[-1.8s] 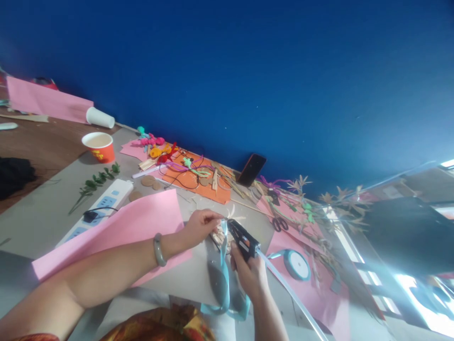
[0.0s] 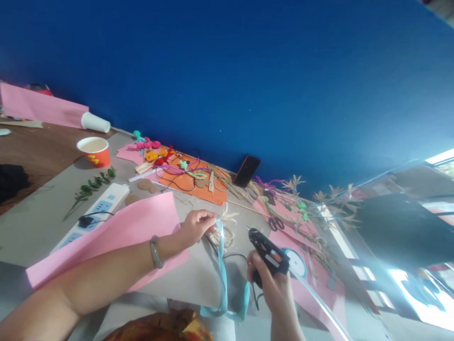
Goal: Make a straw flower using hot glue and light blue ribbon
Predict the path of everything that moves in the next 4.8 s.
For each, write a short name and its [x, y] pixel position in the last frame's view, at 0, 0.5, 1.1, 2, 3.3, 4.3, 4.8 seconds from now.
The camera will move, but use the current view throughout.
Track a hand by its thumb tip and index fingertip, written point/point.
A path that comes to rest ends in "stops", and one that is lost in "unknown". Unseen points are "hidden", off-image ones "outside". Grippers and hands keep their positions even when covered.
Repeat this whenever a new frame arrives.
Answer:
black hot glue gun: [268, 251] [287, 254] stops
right hand: [255, 252]/[251, 261] [281, 253]/[285, 263] [265, 247]/[267, 251] [244, 223]/[245, 224] [240, 223]/[242, 224] [231, 221]/[236, 234] [220, 222]/[227, 236]

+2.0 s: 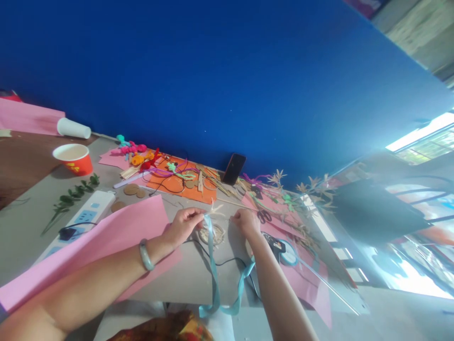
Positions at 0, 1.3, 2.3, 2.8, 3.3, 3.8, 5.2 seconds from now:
left hand: [205, 214]/[207, 215] [205, 215]/[207, 214] [205, 214]/[206, 212] [206, 217]/[208, 216] [205, 216]/[208, 214] [209, 219]/[211, 217] [204, 228]/[209, 223]
right hand: [234, 218]/[235, 219] [230, 219]/[232, 220] [219, 218]/[225, 229] [209, 219]/[217, 233] [212, 226]/[218, 238] [212, 230]/[209, 225] [214, 219]/[211, 224]

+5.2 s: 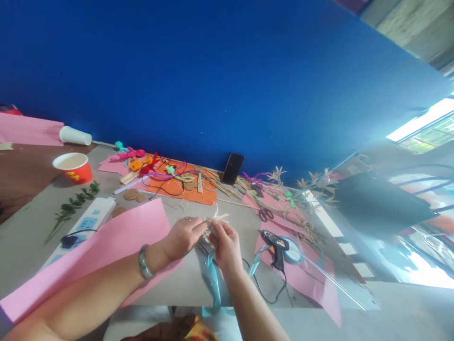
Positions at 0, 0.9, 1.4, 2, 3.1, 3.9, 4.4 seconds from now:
straw flower: [216, 219] [218, 221] [214, 219] [213, 219] [218, 232] [215, 225] [213, 223]
light blue ribbon: [214, 280] [220, 280] [220, 280] [219, 280] [226, 294] [222, 284] [221, 283]
left hand: [204, 230]/[210, 224] [212, 224]/[209, 226] [209, 226]/[211, 224] [209, 225]/[210, 225] [216, 239]/[212, 237] [213, 230]/[212, 231] [211, 228]/[209, 228]
right hand: [213, 220]/[212, 226] [215, 225]/[215, 233] [211, 227]/[210, 230] [212, 225]/[212, 231] [216, 238]/[213, 246] [213, 232]/[209, 234] [214, 231]/[210, 232]

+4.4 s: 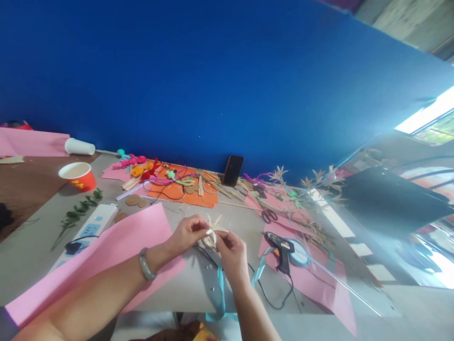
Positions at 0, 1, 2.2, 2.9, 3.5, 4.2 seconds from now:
right hand: [214, 234]/[210, 235] [219, 240]/[219, 245] [208, 231]/[211, 235] [214, 235]/[215, 232] [209, 232]/[211, 237] [209, 229]/[209, 236]

